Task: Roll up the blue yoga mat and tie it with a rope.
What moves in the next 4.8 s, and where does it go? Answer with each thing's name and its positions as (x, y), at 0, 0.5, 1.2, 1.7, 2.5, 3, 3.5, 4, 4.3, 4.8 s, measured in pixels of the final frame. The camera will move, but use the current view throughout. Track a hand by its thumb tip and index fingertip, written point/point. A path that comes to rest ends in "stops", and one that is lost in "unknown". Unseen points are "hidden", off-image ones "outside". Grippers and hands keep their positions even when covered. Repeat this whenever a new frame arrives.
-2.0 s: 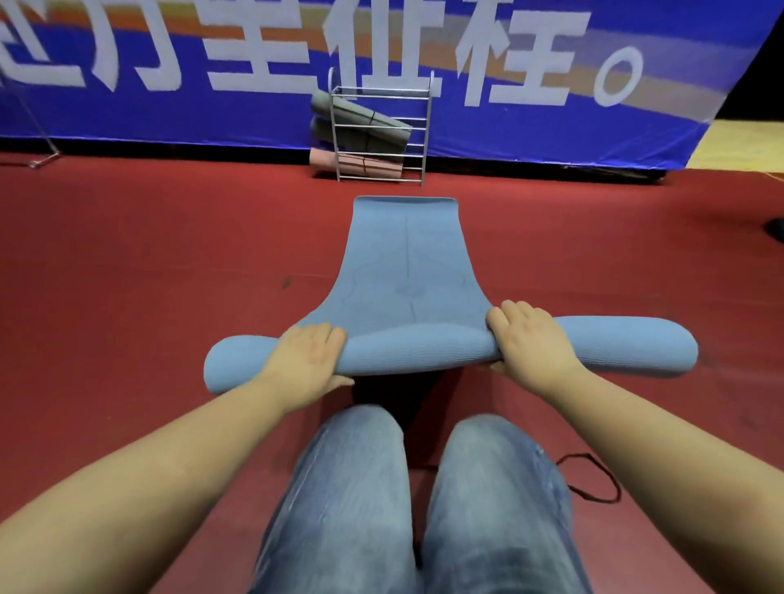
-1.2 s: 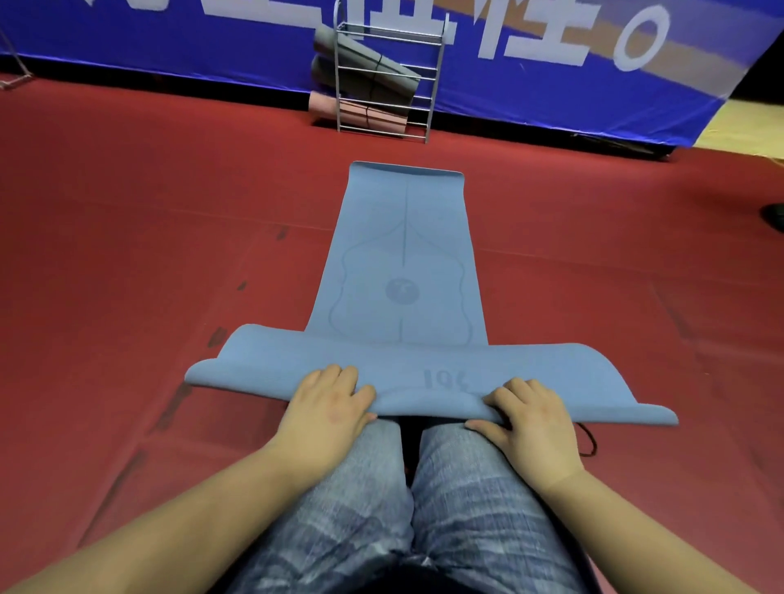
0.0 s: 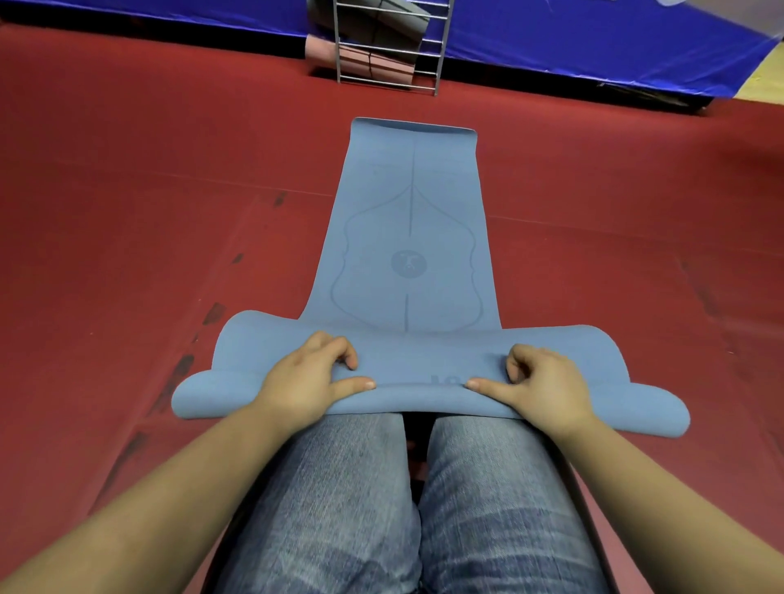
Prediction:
blue yoga mat: (413, 328) (414, 332) (413, 326) (413, 312) (413, 305) (414, 298) (417, 293) (417, 288) (411, 286) (411, 285)
left hand: (370, 382)/(350, 366) (372, 379)/(346, 363) (368, 381)/(340, 375) (367, 368)/(335, 373) (390, 358)/(345, 353) (391, 341)/(356, 333) (399, 330)/(360, 320) (399, 330)/(370, 317) (395, 357)/(365, 316) (393, 351)/(371, 312)
right hand: (467, 381)/(522, 381) (475, 409)/(519, 402) (466, 382)/(506, 381) (468, 376)/(502, 368) (473, 352)/(490, 352) (446, 339)/(487, 343) (441, 332)/(480, 336) (445, 355)/(481, 333) (434, 346)/(467, 331) (440, 347)/(463, 327)

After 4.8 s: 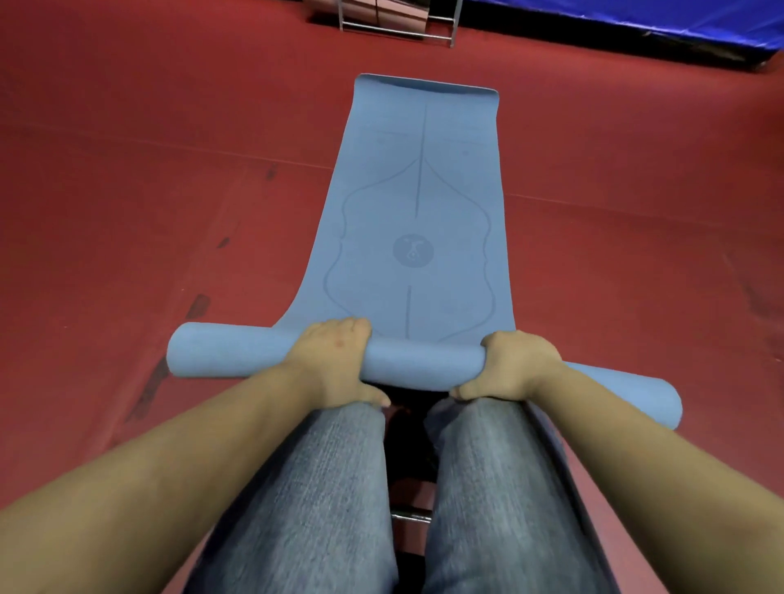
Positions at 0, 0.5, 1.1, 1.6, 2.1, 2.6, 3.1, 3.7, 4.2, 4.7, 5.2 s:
blue yoga mat: (415, 309) (418, 300) (662, 118) hidden outside outside outside outside outside outside outside
left hand: (389, 398)/(364, 342) (356, 337)/(358, 312) (347, 23)/outside unknown
right hand: (450, 391)/(479, 363) (458, 368)/(487, 324) outside unknown

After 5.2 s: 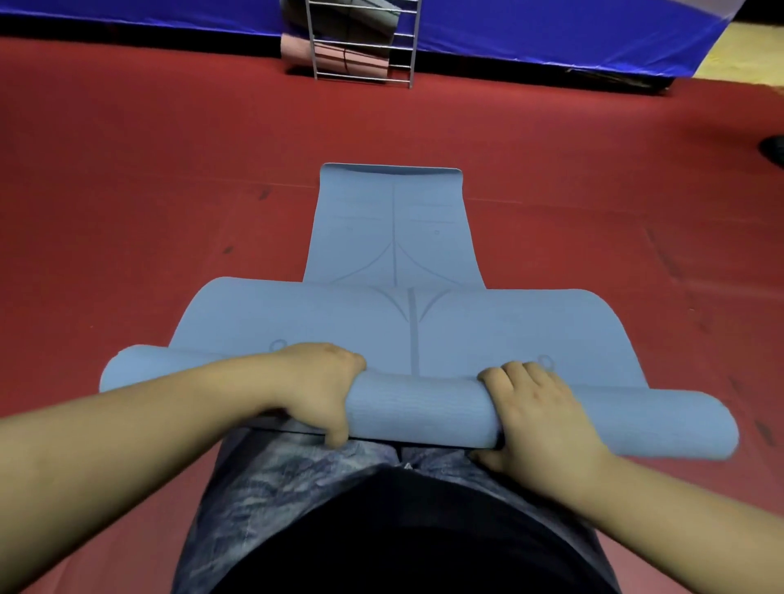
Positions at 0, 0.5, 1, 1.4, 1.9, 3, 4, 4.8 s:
blue yoga mat: (414, 355) (409, 333) (410, 310) (409, 296) (409, 283) (407, 248) (411, 233) (471, 308)
left hand: (343, 434)/(358, 383) (353, 404)/(363, 356) (362, 378)/(369, 331) (368, 356)/(372, 316) (372, 338)/(382, 295) (368, 291)/(382, 254) (363, 262)/(375, 223) (327, 378)/(361, 280)
right hand: (486, 465)/(495, 401) (466, 439)/(466, 368) (450, 393)/(450, 337) (455, 391)/(457, 323) (450, 361)/(452, 296) (443, 301)/(444, 238) (482, 290)/(476, 235) (615, 397)/(589, 270)

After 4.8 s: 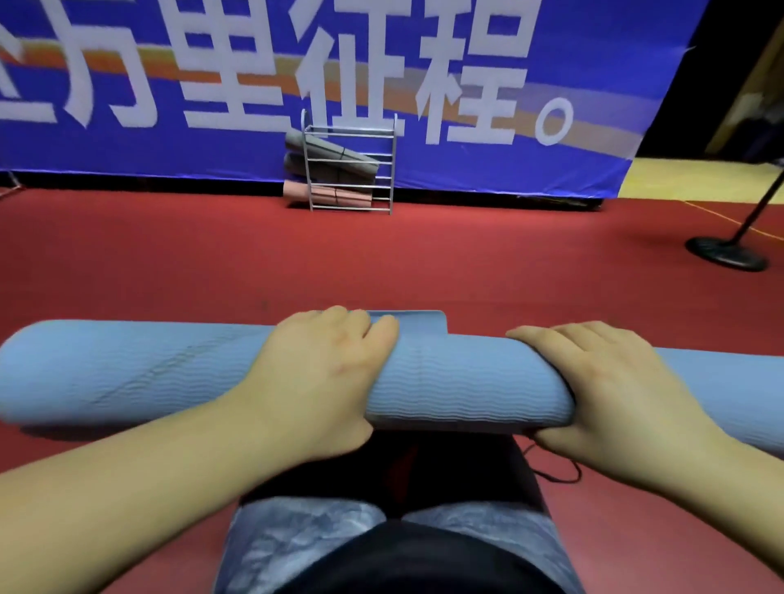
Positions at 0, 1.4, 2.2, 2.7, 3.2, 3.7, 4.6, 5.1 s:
blue yoga mat: (435, 377) (403, 464) (397, 447) (394, 434) (396, 424) (396, 411) (394, 384) (394, 371)
left hand: (335, 435)/(358, 362) (363, 555)/(378, 481) (347, 518)/(373, 466) (370, 502)/(373, 422) (370, 473)/(376, 422) (355, 481)/(371, 400) (352, 443)/(365, 371) (364, 401)/(376, 354)
right hand: (544, 437)/(514, 347) (444, 564)/(423, 453) (427, 547)/(421, 437) (416, 468)/(422, 440) (419, 493)/(437, 423) (414, 452)/(414, 392) (419, 424)/(412, 365) (441, 432)/(442, 359)

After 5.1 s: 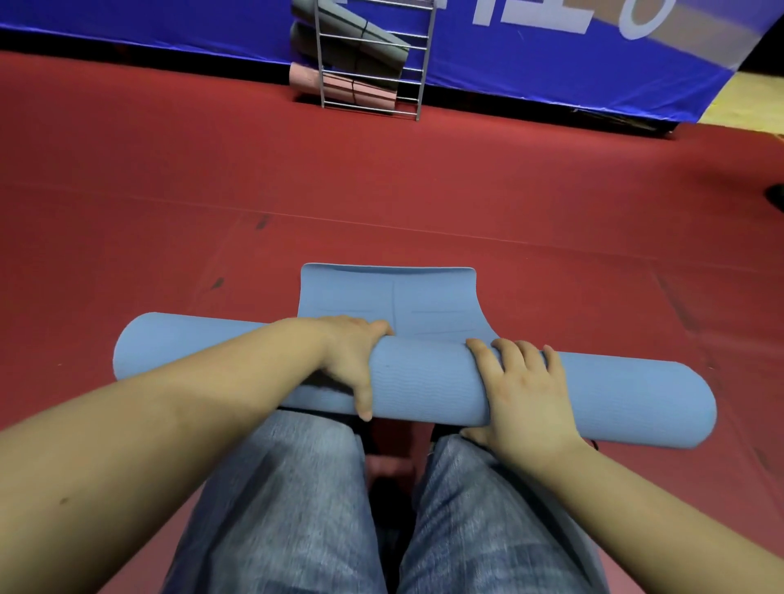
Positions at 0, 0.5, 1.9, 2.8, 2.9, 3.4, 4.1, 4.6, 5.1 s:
blue yoga mat: (414, 370) (414, 348) (450, 381) (399, 540) (402, 538) (399, 500) (406, 459) (415, 437) (417, 399)
left hand: (368, 415)/(390, 338) (361, 380)/(378, 311) (305, 451)/(331, 308) outside/(391, 460) outside/(398, 477) (386, 567)/(395, 419) (394, 517)/(405, 382) (396, 487)/(402, 365) (404, 438)/(399, 328)
right hand: (470, 464)/(483, 358) (460, 394)/(457, 320) (580, 443)/(595, 302) outside/(470, 483) outside/(463, 472) outside/(443, 444) (453, 540)/(438, 392) (450, 541)/(443, 372) (452, 442)/(437, 322)

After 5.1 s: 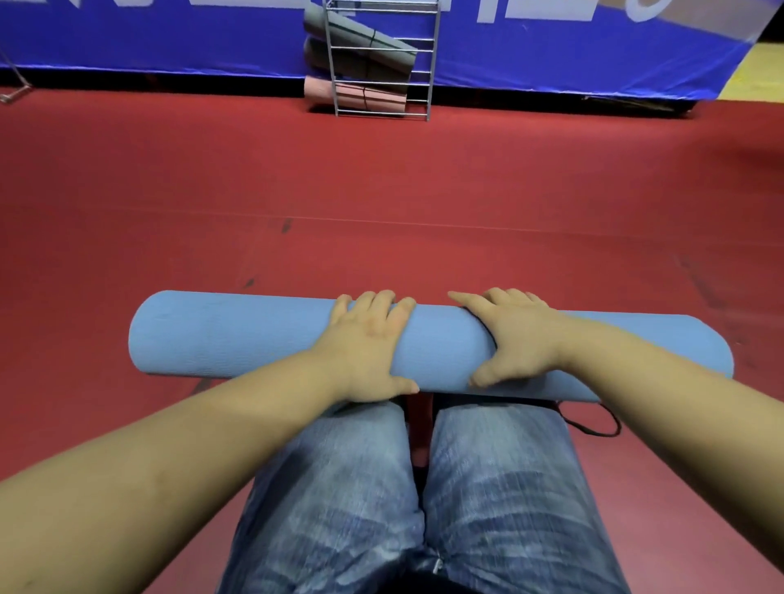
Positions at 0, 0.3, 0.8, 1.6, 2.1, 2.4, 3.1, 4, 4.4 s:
blue yoga mat: (431, 348) (428, 336) (431, 311) (425, 301) (422, 303) (417, 308) (414, 297) (440, 322) (435, 447)
left hand: (422, 379)/(414, 290) (424, 354)/(416, 284) (401, 345)/(412, 264) (390, 333)/(391, 270) (390, 328)/(390, 271) (381, 332)/(386, 284) (378, 313)/(380, 260) (347, 396)/(344, 249) (346, 582)/(356, 386)
right hand: (463, 380)/(446, 284) (465, 418)/(469, 304) (460, 352)/(468, 247) (475, 329)/(459, 260) (475, 331)/(457, 276) (471, 323)/(453, 278) (468, 314)/(470, 261) (558, 393)/(580, 248) (575, 579)/(562, 387)

